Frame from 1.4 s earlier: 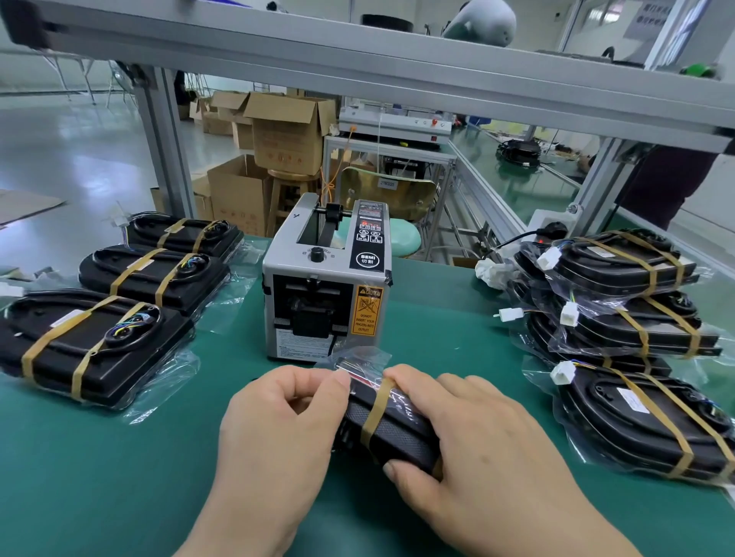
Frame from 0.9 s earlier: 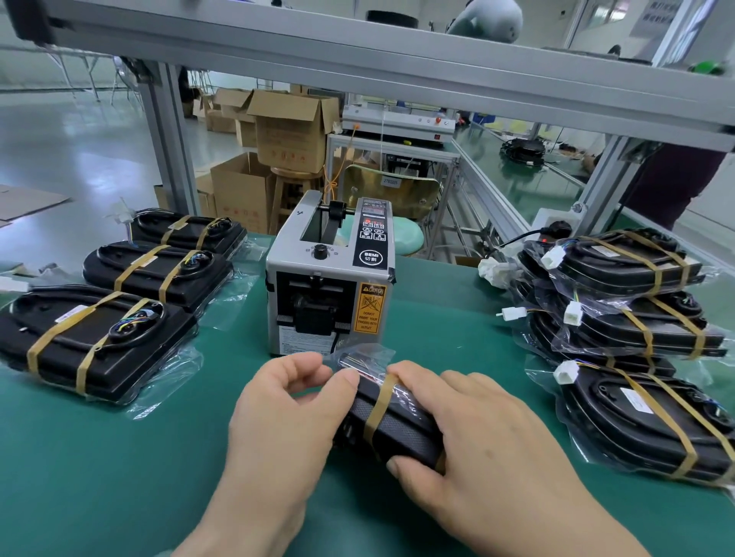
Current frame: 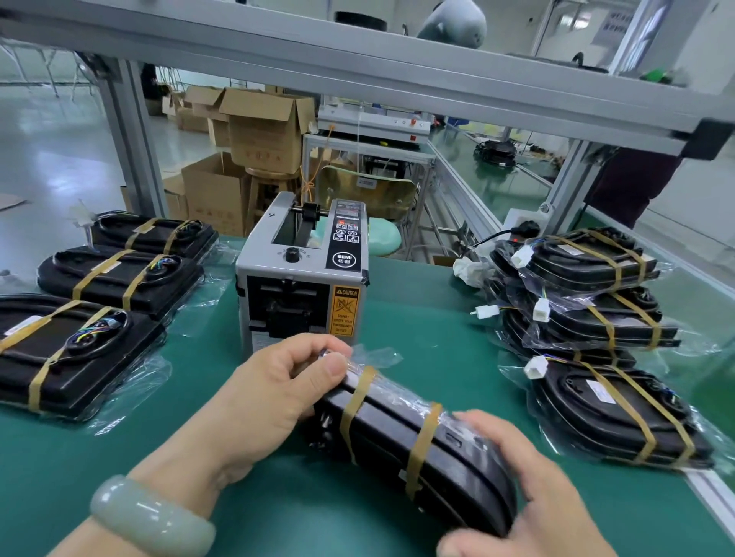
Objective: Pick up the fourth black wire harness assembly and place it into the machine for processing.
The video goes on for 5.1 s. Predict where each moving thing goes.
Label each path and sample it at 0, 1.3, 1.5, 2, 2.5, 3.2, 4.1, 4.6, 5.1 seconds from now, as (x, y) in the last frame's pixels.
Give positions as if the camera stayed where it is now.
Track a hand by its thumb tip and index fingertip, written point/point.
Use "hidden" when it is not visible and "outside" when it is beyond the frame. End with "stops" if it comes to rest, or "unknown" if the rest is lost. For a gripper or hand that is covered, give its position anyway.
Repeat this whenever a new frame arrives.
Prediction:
black lamp assembly with wire harness and rubber bands: (411, 443) (448, 418) (453, 422) (432, 440) (435, 441) (437, 437) (442, 443) (440, 435) (445, 403)
left hand: (348, 358)/(355, 354) (275, 304)/(281, 308) (300, 321)/(303, 336) (405, 388)/(395, 448) (413, 386)/(405, 448) (412, 394)/(417, 457) (431, 411)/(424, 430) (404, 397)/(393, 396) (399, 412)/(414, 350)
right hand: (435, 553)/(432, 421) (434, 493)/(457, 394) (439, 499)/(461, 410) (408, 502)/(442, 419) (409, 505)/(440, 419) (406, 495)/(441, 416) (401, 493)/(442, 422) (420, 502)/(450, 411) (428, 392)/(443, 396)

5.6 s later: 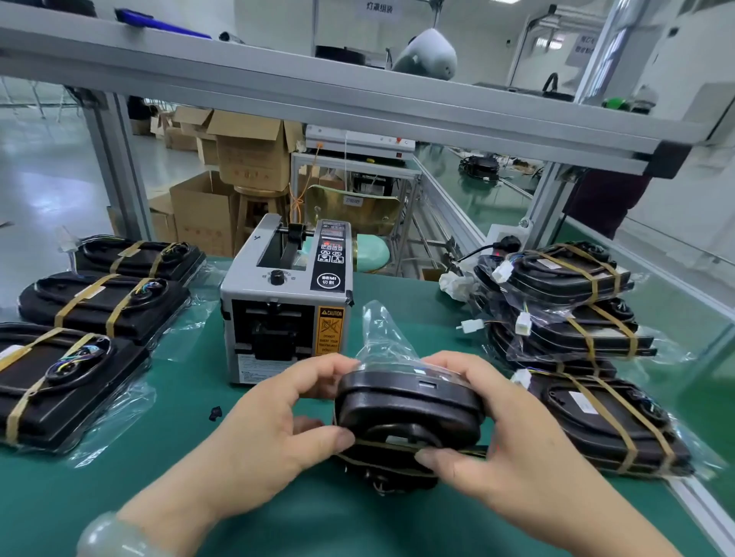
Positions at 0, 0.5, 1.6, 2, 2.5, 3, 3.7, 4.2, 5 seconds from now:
black lamp assembly with wire harness and rubber bands: (408, 419) (408, 423) (399, 428) (402, 429) (391, 436) (384, 434) stops
left hand: (347, 439)/(365, 361) (272, 322)/(278, 334) (269, 316)/(274, 327) (267, 330)/(274, 332) (336, 393)/(344, 400) (334, 425)/(347, 414) (346, 403)/(352, 438) (349, 402)/(359, 412) (346, 407)/(357, 401)
right hand: (415, 461)/(411, 367) (403, 477)/(403, 379) (388, 485)/(393, 386) (389, 481)/(396, 388) (390, 477)/(384, 398) (378, 480)/(376, 400) (378, 484)/(380, 396) (379, 482)/(381, 396) (375, 478)/(382, 394)

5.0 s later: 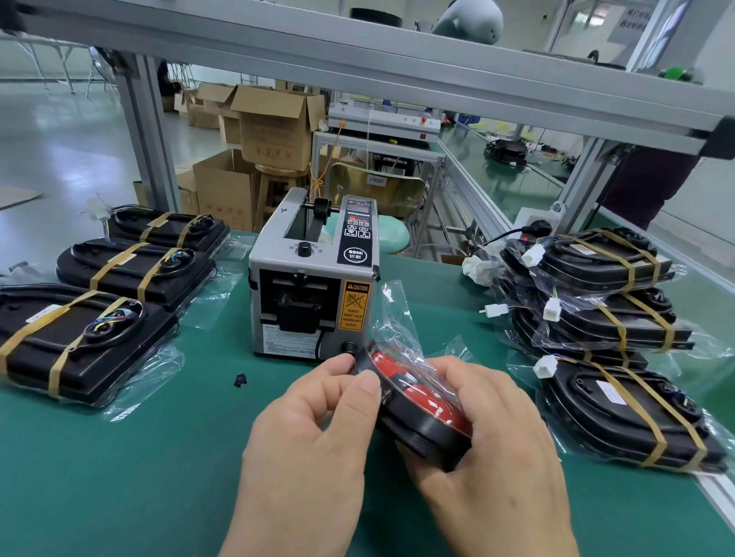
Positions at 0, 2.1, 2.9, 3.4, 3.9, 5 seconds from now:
black lamp assembly with wire harness and rubber bands: (413, 405) (417, 394) (408, 422) (407, 424) (408, 425) (400, 412)
left hand: (377, 377)/(385, 373) (344, 418)/(348, 354) (401, 363)/(397, 367) (298, 298)/(304, 308) (291, 300)/(297, 303) (368, 355)/(383, 371)
right hand: (398, 451)/(408, 369) (440, 443)/(464, 299) (414, 474)/(383, 357) (412, 471)/(380, 362) (412, 470)/(384, 360) (387, 442)/(401, 340)

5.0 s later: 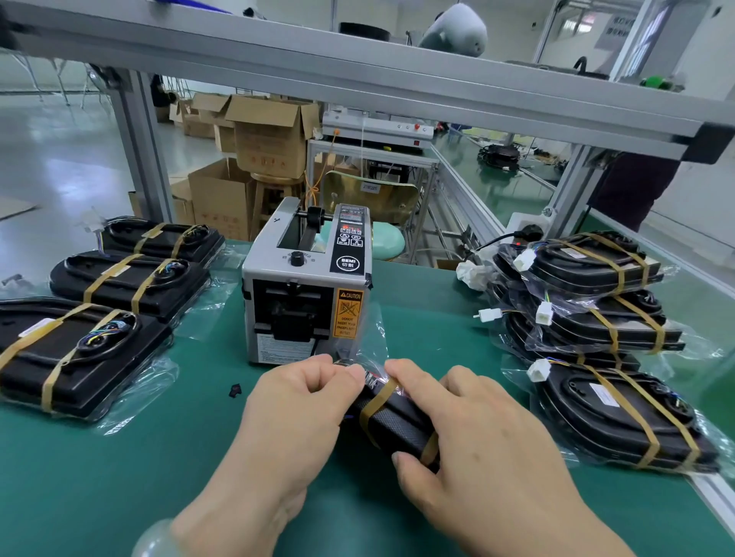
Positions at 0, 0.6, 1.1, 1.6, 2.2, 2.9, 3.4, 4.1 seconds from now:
black lamp assembly with wire harness and rubber bands: (393, 419) (394, 418) (396, 419) (395, 417) (419, 428) (439, 421) (436, 424) (435, 425)
left hand: (361, 363)/(376, 378) (367, 368)/(376, 387) (378, 371)/(374, 380) (396, 381)/(346, 343) (347, 345)/(362, 334) (292, 302)/(295, 311) (284, 311)/(290, 313) (286, 307)/(292, 313)
right hand: (380, 450)/(392, 347) (381, 450)/(390, 347) (383, 449)/(389, 346) (382, 449)/(385, 346) (417, 528)/(448, 391) (411, 489)/(428, 392) (414, 492)/(432, 396) (410, 498)/(428, 399)

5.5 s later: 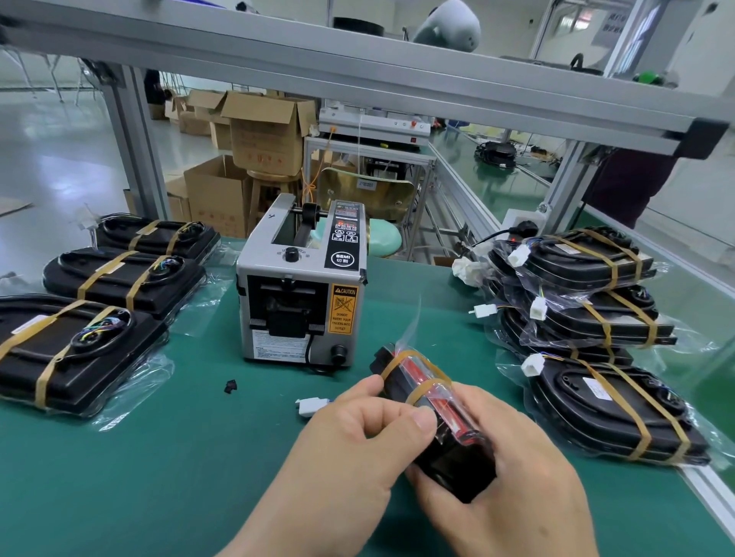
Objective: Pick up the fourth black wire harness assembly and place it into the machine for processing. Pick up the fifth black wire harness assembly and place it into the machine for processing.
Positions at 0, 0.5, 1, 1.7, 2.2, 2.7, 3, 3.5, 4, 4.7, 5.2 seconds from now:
black lamp assembly with wire harness and rubber bands: (439, 423) (438, 423) (443, 424) (458, 414) (287, 342) (86, 257) (71, 257) (96, 278) (134, 246) stops
black lamp assembly with wire harness and rubber bands: (613, 411) (613, 411) (613, 411) (613, 411) (613, 411) (613, 411) (613, 411) (613, 411) (613, 411) (600, 401) (599, 392)
left hand: (429, 409)/(447, 428) (433, 412)/(445, 427) (441, 427)/(413, 390) (334, 354)/(342, 350) unknown
right hand: (407, 474)/(423, 393) (410, 453)/(424, 388) (415, 460)/(427, 389) (467, 502)/(486, 379) unknown

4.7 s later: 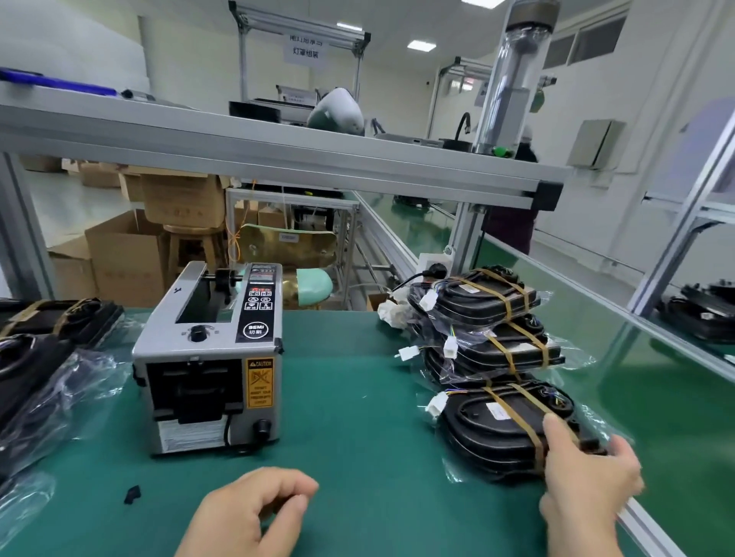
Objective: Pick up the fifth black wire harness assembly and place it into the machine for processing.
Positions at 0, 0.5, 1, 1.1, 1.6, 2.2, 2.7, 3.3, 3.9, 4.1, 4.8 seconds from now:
black lamp assembly with wire harness and rubber bands: (513, 427) (505, 425) (364, 446) (353, 452) (331, 464) (295, 498) (337, 471) (342, 463) stops
left hand: (303, 506)/(330, 485) (290, 499)/(316, 468) (305, 473)/(256, 312) (305, 429)/(319, 352) (269, 428)/(308, 406) (285, 424)/(308, 408) (199, 402)/(212, 400) (201, 382)/(204, 386) (199, 368)/(201, 384) (201, 385)/(204, 394) (195, 382)/(199, 390)
right hand: (549, 410)/(608, 437) (521, 410)/(554, 412) (375, 482)/(403, 405) (374, 483)/(389, 406) (365, 483)/(365, 389) (322, 480)/(339, 388) (369, 519)/(355, 448) (371, 511)/(359, 436) (369, 515)/(357, 439) (373, 515)/(358, 438) (365, 518)/(354, 437)

